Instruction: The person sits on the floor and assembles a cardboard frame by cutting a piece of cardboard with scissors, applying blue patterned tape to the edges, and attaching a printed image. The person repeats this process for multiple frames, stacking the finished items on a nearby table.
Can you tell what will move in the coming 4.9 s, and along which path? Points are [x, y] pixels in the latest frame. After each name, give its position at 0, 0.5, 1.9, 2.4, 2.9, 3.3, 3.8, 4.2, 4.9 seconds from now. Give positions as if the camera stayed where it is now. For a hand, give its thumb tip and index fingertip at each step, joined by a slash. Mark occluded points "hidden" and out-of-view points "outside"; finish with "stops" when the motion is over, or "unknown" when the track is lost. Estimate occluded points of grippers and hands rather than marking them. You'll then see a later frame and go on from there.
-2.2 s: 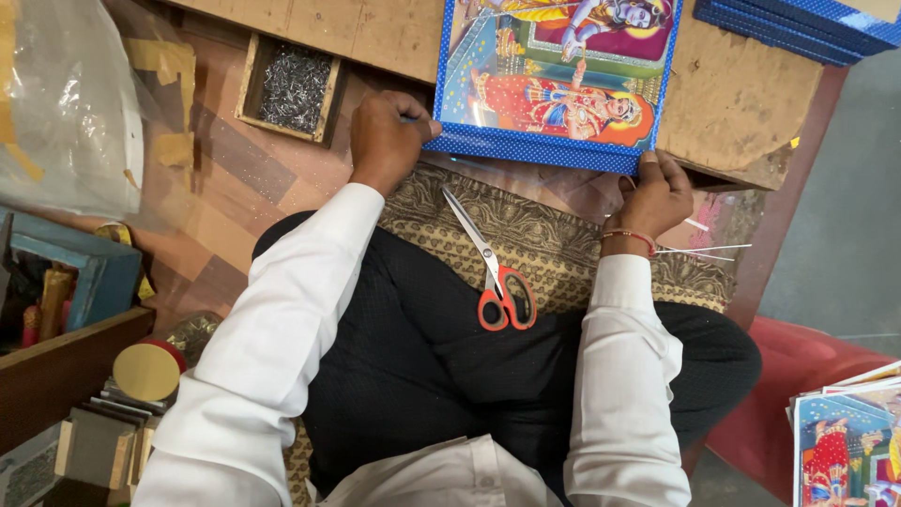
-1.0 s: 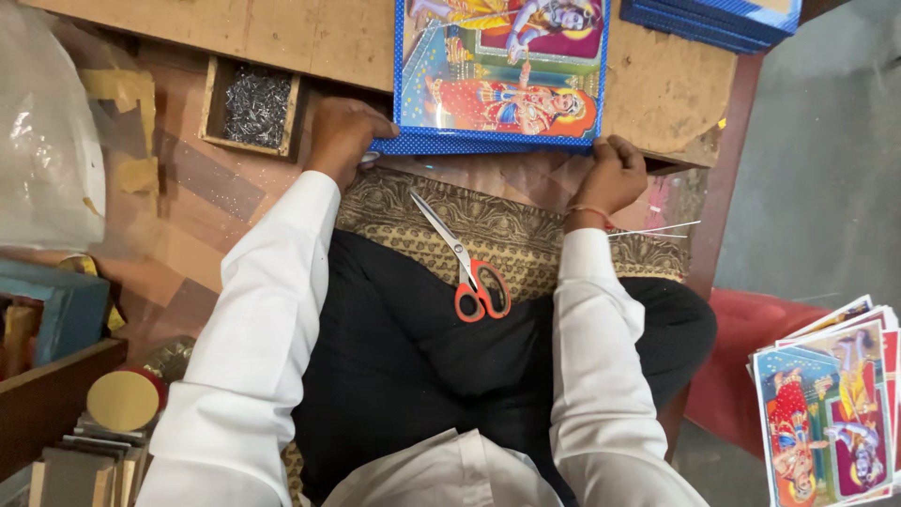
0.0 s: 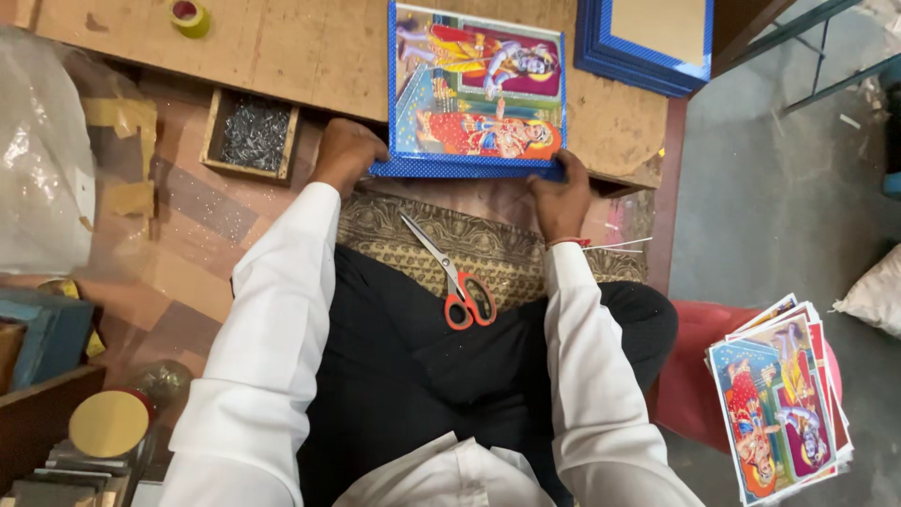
deity picture board with blue taped edges: [476, 90] [481, 96] [481, 96] [481, 96] [488, 95] [498, 101] [594, 156] [510, 157] [479, 174]
orange-handled scissors: [452, 275] [450, 273] [414, 242] [453, 273] [460, 281] stops
roll of blue patterned tape: [369, 170] [370, 170] [389, 181] [319, 66] [308, 78] stops
left hand: [386, 152]/[385, 149] [388, 151]/[389, 148] [404, 155]/[396, 162] [325, 82]/[292, 18] [416, 118]/[416, 129] [435, 127]/[437, 129] [504, 203]/[495, 185] [424, 134]/[416, 110] [394, 121]/[393, 130]
right hand: [531, 173]/[557, 144] [462, 305]/[469, 278] [408, 249]/[403, 246] [469, 295]/[465, 268] [406, 160]/[429, 144] [426, 187]/[482, 168] [581, 216]/[591, 206] [600, 180]/[610, 158] [584, 159]/[582, 173]

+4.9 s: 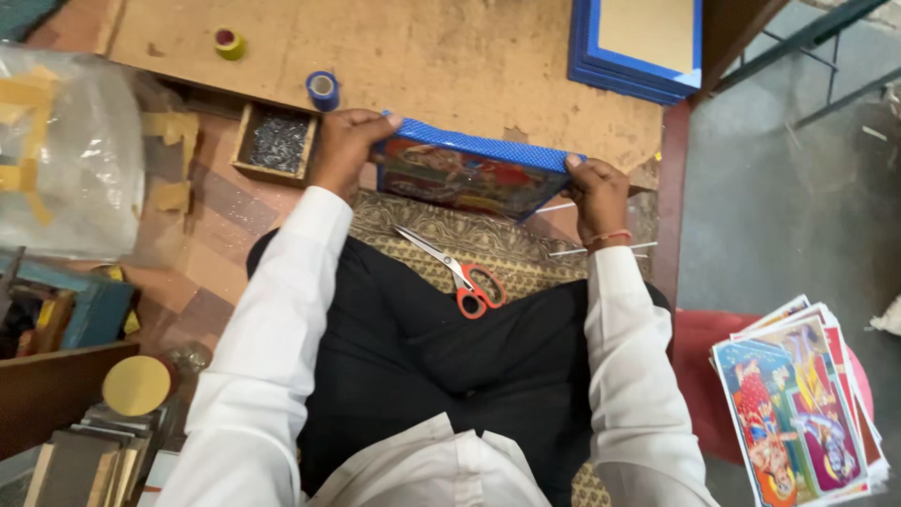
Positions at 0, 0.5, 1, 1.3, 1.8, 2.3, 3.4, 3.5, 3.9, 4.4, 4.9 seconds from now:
deity picture board with blue taped edges: [472, 169] [469, 182] [462, 184] [453, 182] [457, 182] [476, 181] [478, 179] [478, 179] [477, 183] [485, 182] [473, 181]
left hand: [394, 122]/[394, 131] [390, 131]/[386, 139] [398, 126]/[391, 140] [400, 129]/[392, 144] [397, 129]/[393, 140] [396, 124]/[389, 138] [440, 171]/[469, 141] [444, 168]/[467, 143] [417, 155]/[427, 146] [499, 185]/[494, 175] [424, 153]/[422, 138]
right hand: [574, 157]/[572, 171] [572, 174]/[569, 176] [533, 162]/[564, 137] [470, 158]/[486, 164] [482, 147]/[491, 131] [446, 189]/[434, 154] [544, 186]/[535, 152] [535, 181]/[533, 156] [534, 186]/[541, 172] [548, 185]/[558, 173] [546, 183]/[553, 176]

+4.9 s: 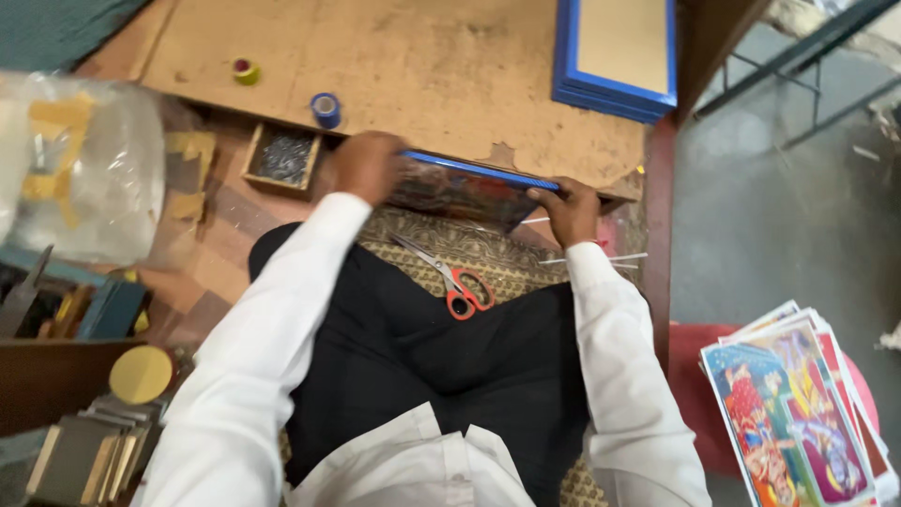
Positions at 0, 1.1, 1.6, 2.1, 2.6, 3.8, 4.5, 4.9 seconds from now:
deity picture board with blue taped edges: [462, 189] [461, 154] [453, 143] [453, 135] stops
roll of blue patterned tape: [327, 110] [327, 110] [327, 110] [327, 110] [326, 109] [452, 215] [368, 203] [363, 199]
left hand: [414, 160]/[412, 147] [382, 63]/[376, 58] [344, 129]/[332, 117] [388, 169]/[384, 171] [351, 135]/[325, 107] [447, 225]/[444, 210] [396, 205]/[386, 195] [382, 194]/[363, 182]
right hand: [531, 191]/[537, 184] [533, 195]/[524, 198] [543, 192]/[535, 202] [522, 198]/[519, 199] [535, 179]/[523, 190] [473, 208]/[471, 202] [531, 187]/[533, 196] [538, 189]/[541, 197]

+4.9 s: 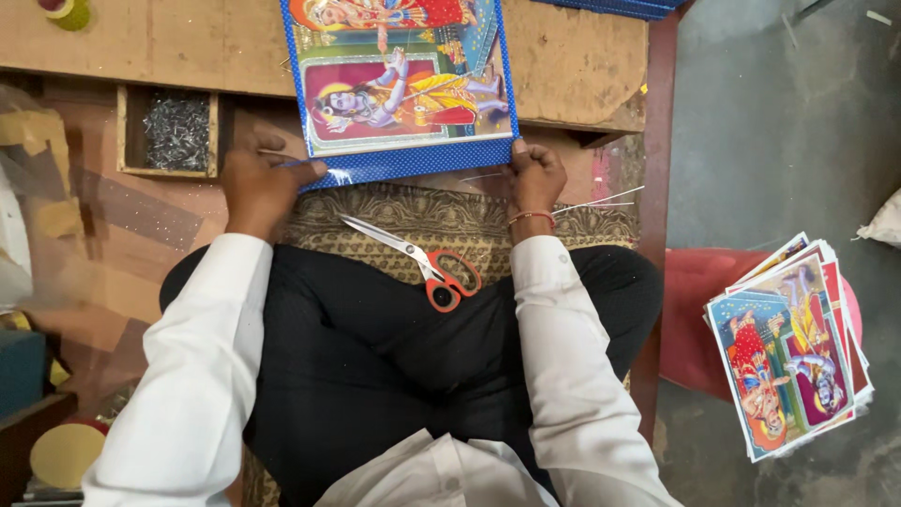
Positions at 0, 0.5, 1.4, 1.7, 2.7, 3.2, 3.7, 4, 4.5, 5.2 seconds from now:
deity picture board with blue taped edges: [401, 68] [400, 71] [407, 67] [405, 67] [407, 70] [408, 70] [407, 68] [406, 71] [415, 71] [434, 57]
roll of blue patterned tape: [298, 175] [294, 170] [302, 161] [300, 161] [302, 161] [298, 170] [294, 179] [293, 180] [315, 181] [350, 170]
left hand: [321, 168]/[292, 154] [317, 165]/[303, 159] [321, 159]/[306, 156] [321, 157]/[306, 155] [321, 160]/[308, 158] [320, 159]/[309, 158] [320, 161]/[307, 151] [320, 162]/[306, 149] [332, 157]/[328, 155] [366, 145]/[366, 142]
right hand: [520, 132]/[523, 141] [518, 133]/[521, 142] [520, 129]/[521, 140] [520, 131]/[522, 141] [521, 130]/[521, 142] [519, 133]/[521, 140] [519, 129]/[519, 117] [521, 117]/[523, 111] [343, 139]/[378, 122] [442, 289]/[441, 246]

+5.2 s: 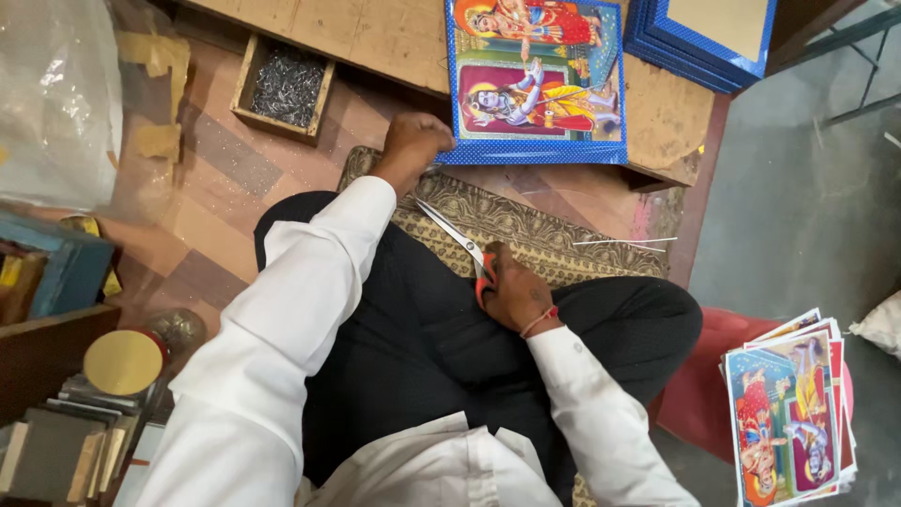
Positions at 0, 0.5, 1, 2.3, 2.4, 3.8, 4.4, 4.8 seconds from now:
deity picture board with blue taped edges: [536, 77] [536, 77] [536, 77] [539, 74] [537, 74] [511, 148] [529, 147] [522, 158]
orange-handled scissors: [477, 255] [457, 258] [459, 221] [475, 259] stops
roll of blue patterned tape: [432, 159] [432, 161] [428, 160] [354, 36] stops
left hand: [452, 140]/[452, 138] [446, 140]/[444, 143] [446, 138]/[447, 137] [468, 101]/[463, 114] [476, 105]/[471, 116] [460, 112]/[452, 109] [457, 107]/[443, 116] [457, 103]/[442, 118]
right hand: [486, 288]/[493, 248] [466, 268]/[441, 266] [457, 235]/[445, 224] [450, 140]/[473, 122] [450, 145]/[497, 119] [560, 164]/[566, 137] [629, 154]/[625, 164] [630, 155]/[632, 168]

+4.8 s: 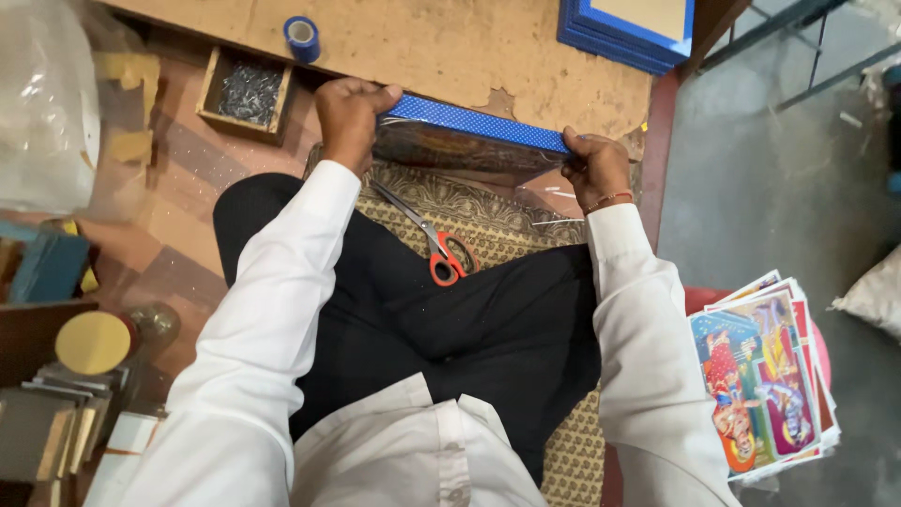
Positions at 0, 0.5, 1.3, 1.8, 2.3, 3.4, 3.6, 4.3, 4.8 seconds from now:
deity picture board with blue taped edges: [469, 141] [461, 140] [460, 142] [477, 150] [472, 141] [471, 142] [473, 143] [484, 125] [461, 169]
left hand: [397, 88]/[384, 103] [401, 92]/[386, 113] [390, 80]/[381, 97] [459, 141]/[473, 124] [455, 133]/[462, 119] [380, 83]/[379, 89] [382, 80]/[379, 84] [398, 41]/[393, 19] [370, 38]/[382, 61]
right hand: [568, 131]/[572, 142] [479, 134]/[494, 104] [473, 112]/[489, 124] [479, 111]/[483, 113] [492, 135]/[490, 119] [576, 122]/[564, 128] [587, 119]/[569, 119] [580, 123]/[592, 108] [590, 129]/[589, 112]

